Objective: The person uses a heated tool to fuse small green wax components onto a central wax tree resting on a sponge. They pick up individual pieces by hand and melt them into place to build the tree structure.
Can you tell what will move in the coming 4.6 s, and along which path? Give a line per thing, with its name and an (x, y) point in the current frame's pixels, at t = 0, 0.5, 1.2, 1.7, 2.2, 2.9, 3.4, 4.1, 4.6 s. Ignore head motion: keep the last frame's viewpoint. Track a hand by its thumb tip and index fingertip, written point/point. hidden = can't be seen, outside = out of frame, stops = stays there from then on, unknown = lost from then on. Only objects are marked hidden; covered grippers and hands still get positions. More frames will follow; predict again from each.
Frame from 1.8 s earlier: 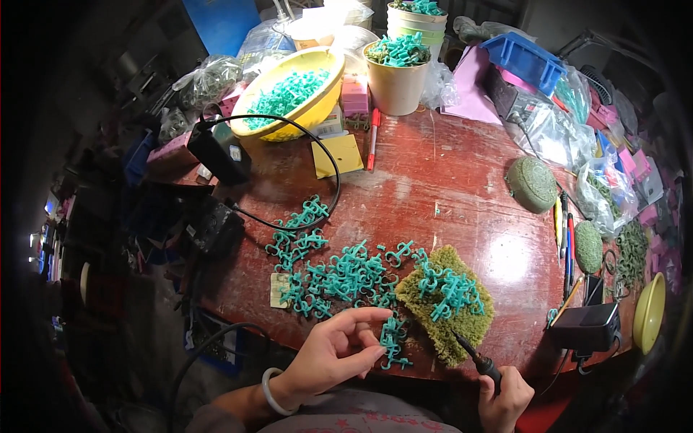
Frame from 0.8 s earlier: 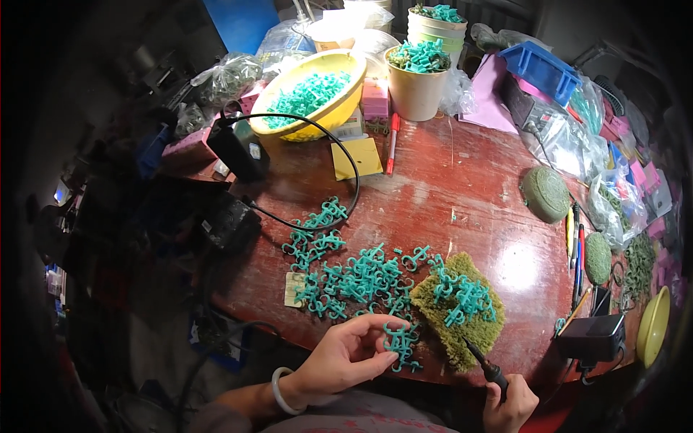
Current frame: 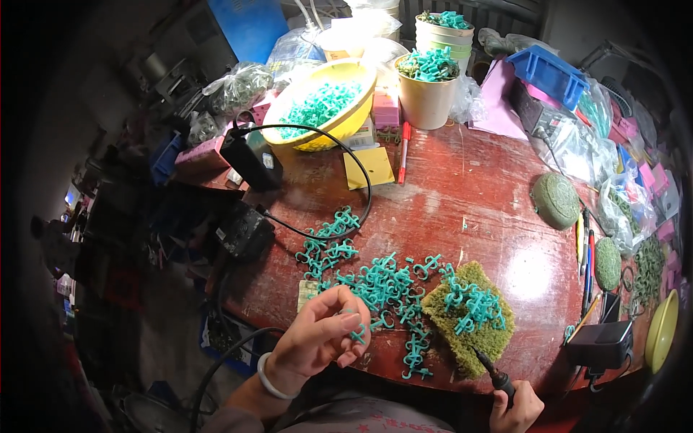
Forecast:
black soldering iron: (498, 378) (497, 382) (495, 382) (497, 383) (500, 384) (471, 382) (467, 381) (472, 382) (484, 389)
small green wax piece: hidden hidden hidden (379, 319) (417, 352) stops
left hand: (352, 314)/(350, 317) (381, 324)/(366, 321) (350, 300)/(346, 302) (360, 324)/(362, 323) (411, 366)/(410, 352) (414, 368)/(426, 341) unknown
right hand: (499, 389)/(511, 385) (498, 391)/(508, 389) (495, 391)/(507, 388) (496, 391)/(509, 386) (497, 392)/(511, 389) (470, 391)/(485, 387) (465, 391)/(482, 387) (470, 390)/(486, 387) (482, 396)/(494, 393)

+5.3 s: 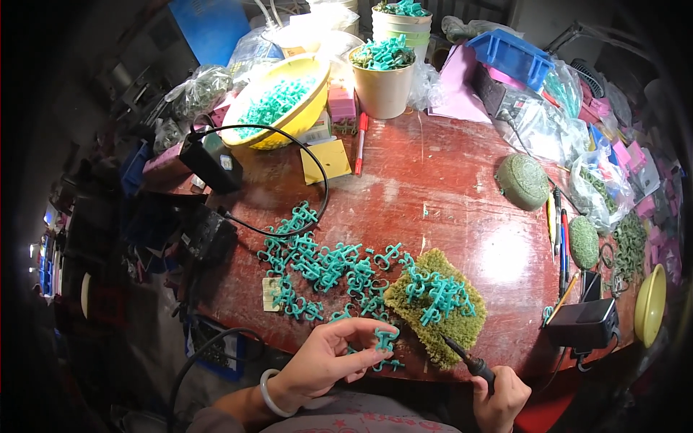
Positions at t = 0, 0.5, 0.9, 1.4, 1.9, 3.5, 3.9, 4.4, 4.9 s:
black soldering iron: (476, 366) (476, 370) (473, 368) (476, 370) (474, 367) (444, 373) (447, 374) (479, 378) (478, 372)
right hand: (476, 378)/(494, 379) (476, 378)/(491, 374) (474, 377)/(489, 375) (474, 378)/(490, 374) (476, 377)/(490, 374) (443, 382)/(461, 380) (445, 383)/(462, 379) (476, 386)/(489, 381) (475, 381)/(492, 376)

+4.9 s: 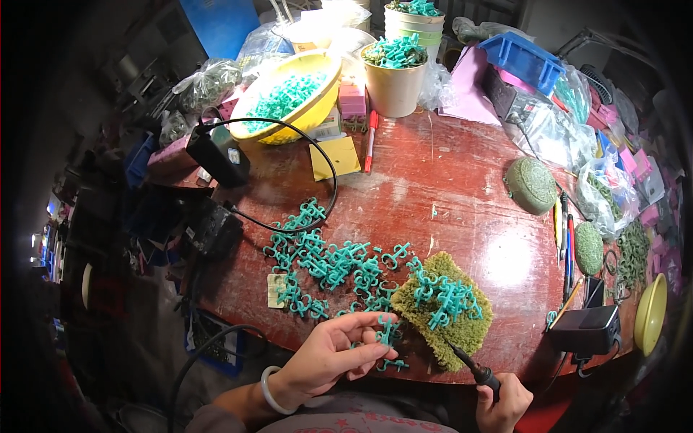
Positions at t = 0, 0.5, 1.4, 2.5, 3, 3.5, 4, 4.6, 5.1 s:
black soldering iron: (481, 375) (457, 376) (474, 369) (465, 363) (461, 361) (462, 366) (498, 379) (643, 352) (632, 359)
left hand: (382, 346)/(390, 317) (381, 343)/(389, 316) (350, 307)/(343, 300) (323, 279)/(322, 276) (336, 293)/(332, 296) (333, 333)/(320, 332) (319, 325)/(313, 322) (329, 331)/(321, 327) (335, 327)/(326, 329)
right hand: (477, 383)/(494, 379) (457, 385)/(473, 379) (476, 377)/(487, 377) (467, 376)/(477, 381) (463, 374)/(471, 375) (462, 380)/(472, 379) (504, 398)/(503, 393) (642, 365)/(620, 377) (630, 371)/(608, 381)

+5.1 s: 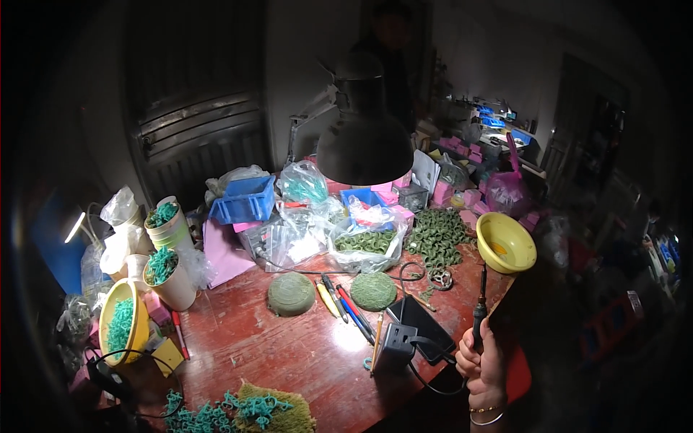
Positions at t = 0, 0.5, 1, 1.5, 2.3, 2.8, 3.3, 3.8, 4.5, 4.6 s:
black soldering iron: (480, 313) (353, 410) (353, 402) (352, 405) (350, 405) (352, 405) (340, 416) (351, 432) outside outside
right hand: (490, 319)/(474, 346) (359, 419)/(357, 414) (357, 413)/(355, 413) (354, 414)/(353, 411) (354, 417)/(352, 411) (354, 417)/(355, 413) (348, 425)/(354, 422) outside/(365, 430) outside outside

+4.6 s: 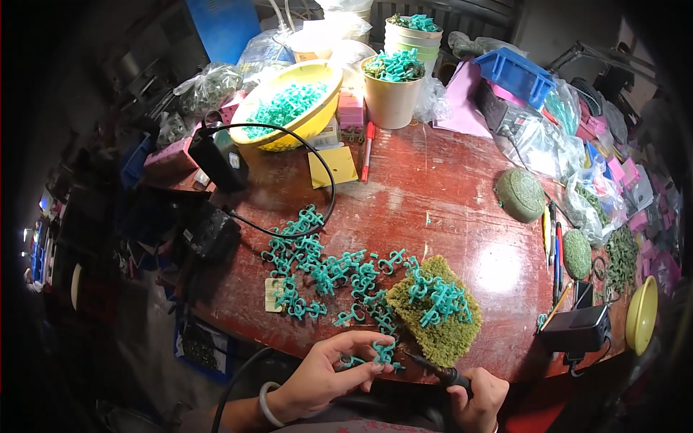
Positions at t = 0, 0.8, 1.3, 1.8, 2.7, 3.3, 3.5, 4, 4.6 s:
black soldering iron: (447, 375) (445, 377) (464, 378) (484, 378) (439, 377) (454, 382) (437, 379) (435, 378) (479, 378)

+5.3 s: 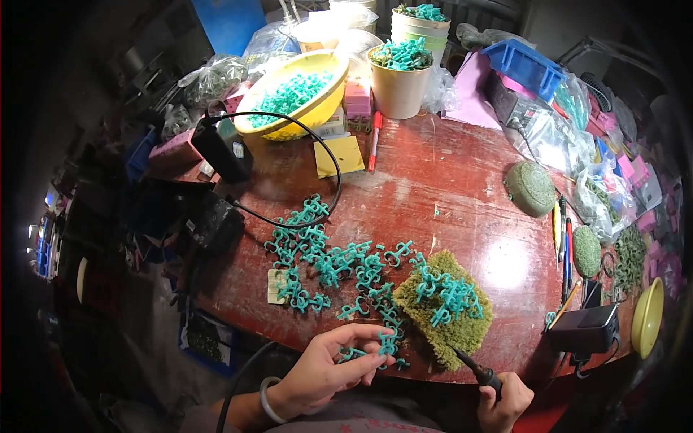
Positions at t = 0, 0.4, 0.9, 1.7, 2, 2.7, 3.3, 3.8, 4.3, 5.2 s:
small green wax piece: (398, 253) (398, 253) (398, 253) (398, 253) (398, 253) (398, 253) (398, 253) (397, 256) (395, 259) (392, 341)

